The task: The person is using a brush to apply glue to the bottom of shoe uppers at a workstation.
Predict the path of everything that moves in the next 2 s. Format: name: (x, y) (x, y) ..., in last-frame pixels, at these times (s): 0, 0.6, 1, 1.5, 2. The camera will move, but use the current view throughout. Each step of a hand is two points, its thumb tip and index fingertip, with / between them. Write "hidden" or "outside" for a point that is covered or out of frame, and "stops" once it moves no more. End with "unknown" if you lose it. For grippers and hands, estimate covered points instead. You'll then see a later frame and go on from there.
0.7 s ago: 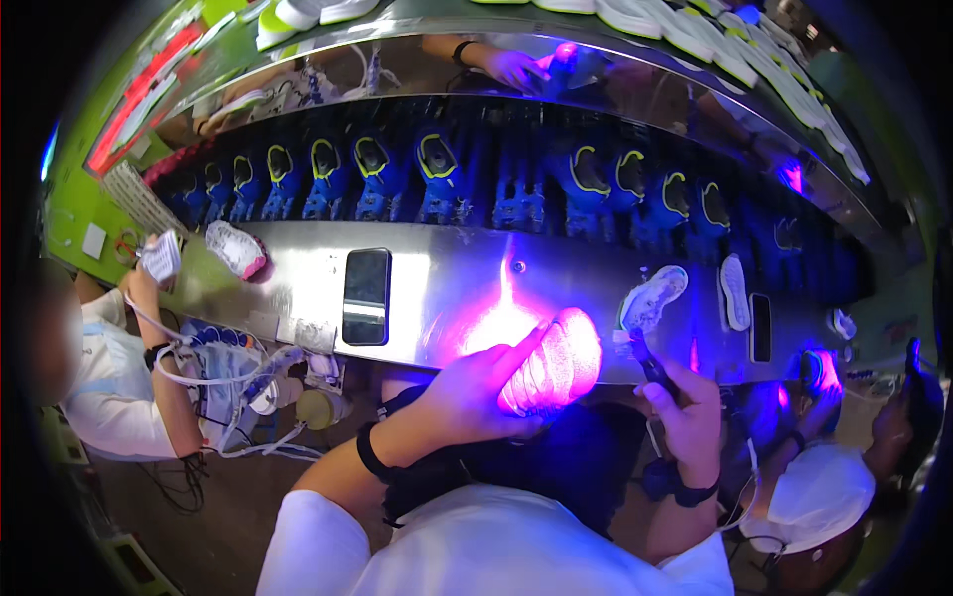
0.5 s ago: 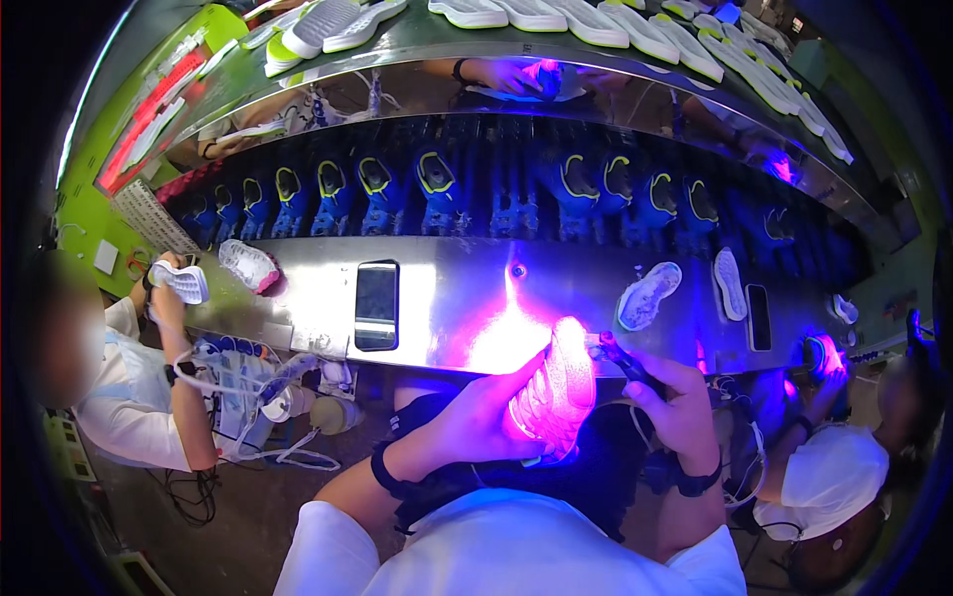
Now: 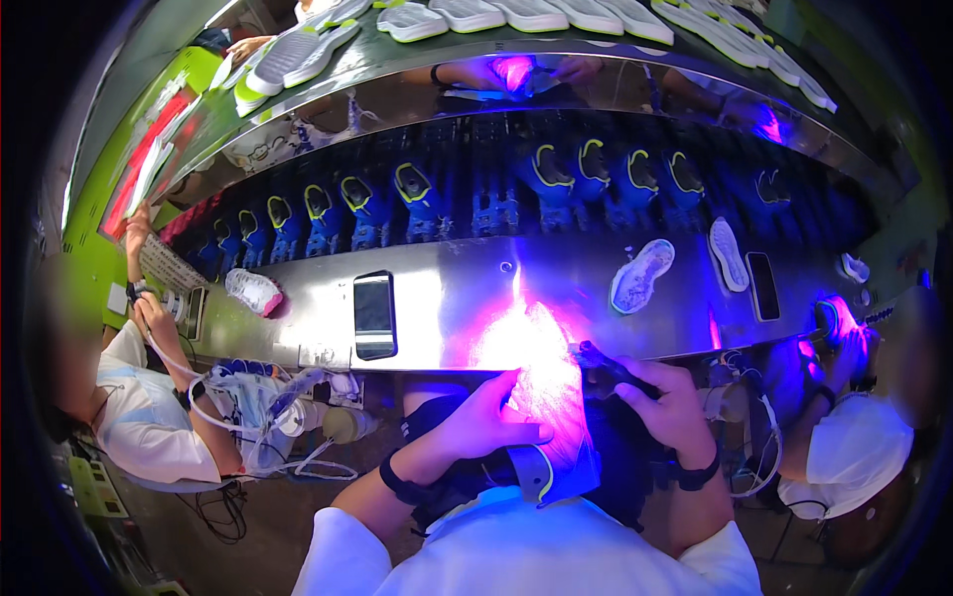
black-handled glue brush with hose: (614, 371) (639, 410) (658, 434) (642, 407) (623, 376)
left hand: (547, 435)/(537, 372) (559, 401)/(525, 359) (551, 395)/(530, 347) (507, 392)/(540, 400) (509, 382)/(553, 396)
right hand: (617, 394)/(613, 361) (636, 421)/(630, 391) (651, 454)/(643, 428) (651, 421)/(638, 391) (636, 392)/(623, 356)

